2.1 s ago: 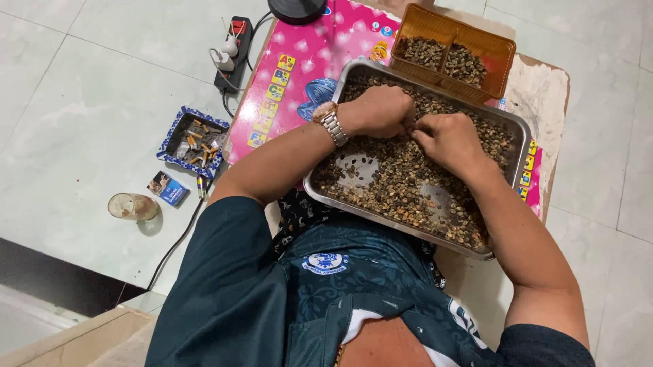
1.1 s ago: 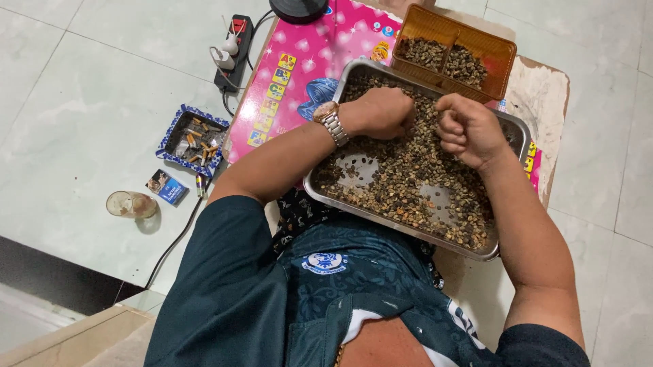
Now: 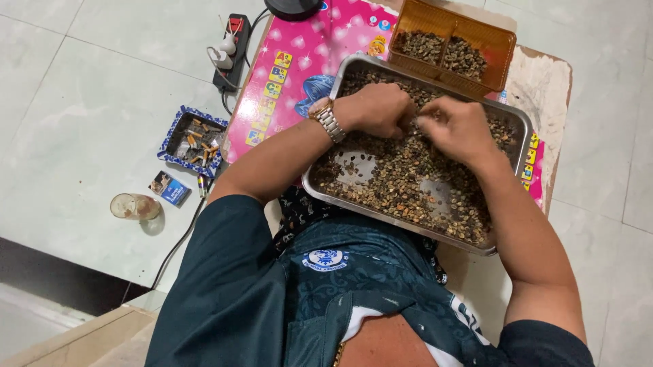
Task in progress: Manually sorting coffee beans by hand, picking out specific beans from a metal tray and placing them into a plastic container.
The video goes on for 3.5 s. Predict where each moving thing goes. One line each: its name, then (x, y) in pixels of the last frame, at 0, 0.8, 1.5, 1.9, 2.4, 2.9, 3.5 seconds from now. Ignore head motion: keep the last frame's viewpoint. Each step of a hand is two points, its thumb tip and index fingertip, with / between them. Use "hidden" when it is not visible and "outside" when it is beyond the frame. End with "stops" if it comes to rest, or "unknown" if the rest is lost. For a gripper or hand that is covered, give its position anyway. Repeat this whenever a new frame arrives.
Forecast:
left hand: (399, 133)/(397, 132) (402, 119)/(401, 124) (395, 131)/(395, 130) (403, 123)/(387, 121) (397, 132)/(399, 125) (403, 119)/(396, 119) (403, 76)/(396, 82)
right hand: (423, 123)/(424, 114) (417, 136)/(415, 133) (407, 143)/(410, 135) (415, 120)/(415, 123) (407, 132)/(409, 119) (412, 122)/(416, 124) (448, 122)/(450, 121)

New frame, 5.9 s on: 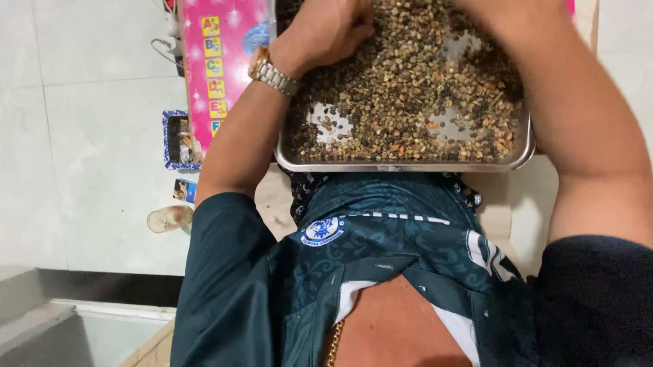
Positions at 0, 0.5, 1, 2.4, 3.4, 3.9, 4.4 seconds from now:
small bunch of coffee beans: hidden hidden hidden (383, 55) (386, 36) (384, 38) (383, 41)
left hand: (365, 30)/(361, 28) (365, 57)/(366, 54) outside (352, 61)/(358, 61) (356, 61)/(361, 58) (356, 68)/(357, 65) (356, 54)/(355, 55)

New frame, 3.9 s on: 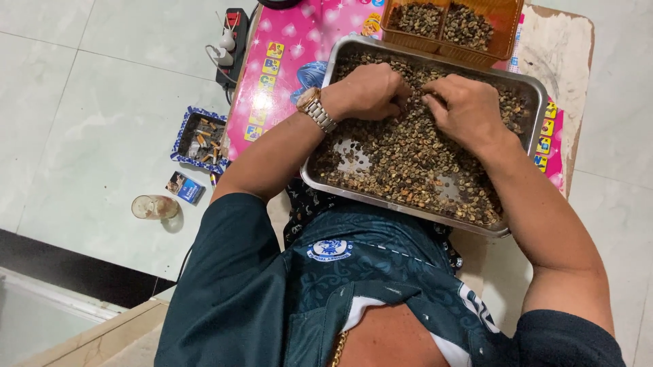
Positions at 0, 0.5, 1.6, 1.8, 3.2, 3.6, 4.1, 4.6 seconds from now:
small bunch of coffee beans: (406, 98) (409, 91) (411, 90) (412, 90) (437, 10) hidden hidden hidden
small bunch of coffee beans: (423, 94) (422, 96) (421, 97) (421, 98) (459, 1) hidden hidden hidden
left hand: (392, 110)/(394, 108) (397, 98)/(396, 99) (399, 98)/(394, 97) (398, 98)/(395, 97) (430, 15)/(425, 22) (422, 57)/(417, 59) (396, 124)/(401, 107) (394, 134)/(393, 124)
right hand: (430, 98)/(428, 88) (430, 100)/(427, 89) (429, 102)/(427, 93) (428, 102)/(426, 93) (463, 2)/outside (451, 64)/(453, 57) (424, 121)/(440, 108) (426, 130)/(427, 124)

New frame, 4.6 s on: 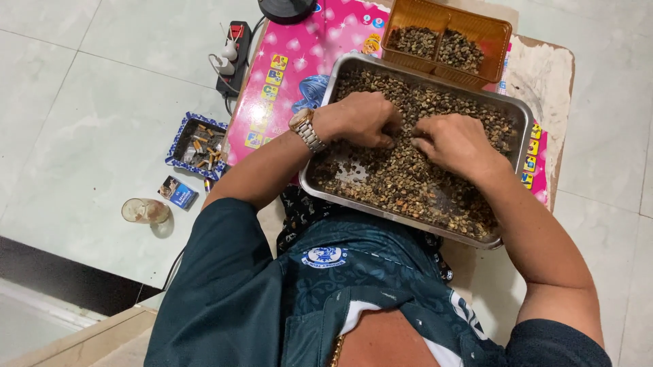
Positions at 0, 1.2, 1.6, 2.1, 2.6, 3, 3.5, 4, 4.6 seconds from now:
left hand: (389, 144)/(388, 135) (399, 124)/(394, 127) (398, 120)/(388, 129) (400, 104)/(390, 115) (430, 62)/(415, 64) (384, 125)/(383, 127) (412, 75)/(401, 88) (404, 85)/(403, 86) (408, 118)/(403, 122)
right hand: (420, 142)/(420, 136) (426, 134)/(427, 132) (430, 128)/(431, 125) (436, 115)/(436, 115) (453, 68)/(454, 58) (418, 146)/(420, 141) (430, 120)/(431, 121) (436, 115)/(444, 94) (422, 123)/(421, 121)

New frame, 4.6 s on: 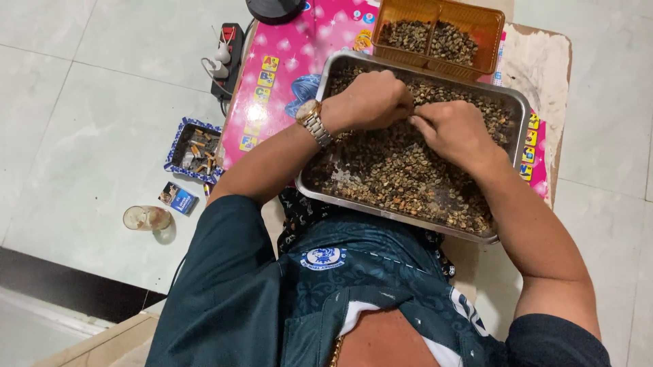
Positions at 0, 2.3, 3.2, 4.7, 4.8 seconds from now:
left hand: (405, 111)/(399, 115) (397, 98)/(392, 91) (390, 108)/(391, 110) (431, 70)/(404, 78) (464, 25)/(435, 42)
right hand: (419, 116)/(417, 114) (529, 180)/(556, 119) (413, 117)/(411, 116) (409, 108)/(403, 108) (397, 121)/(399, 113)

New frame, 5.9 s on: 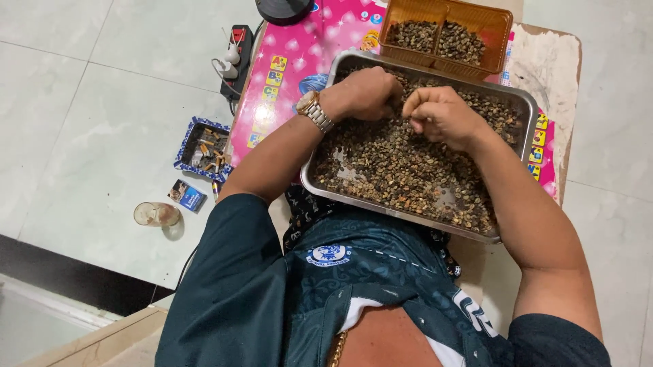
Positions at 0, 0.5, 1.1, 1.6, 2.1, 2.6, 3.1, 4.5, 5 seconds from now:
left hand: (385, 110)/(392, 106) (391, 103)/(394, 102) (427, 61)/(429, 54) (390, 109)/(392, 102) (384, 125)/(389, 112) (386, 110)/(388, 112) (388, 109)/(390, 106) (379, 119)/(386, 115) (402, 66)/(407, 75)

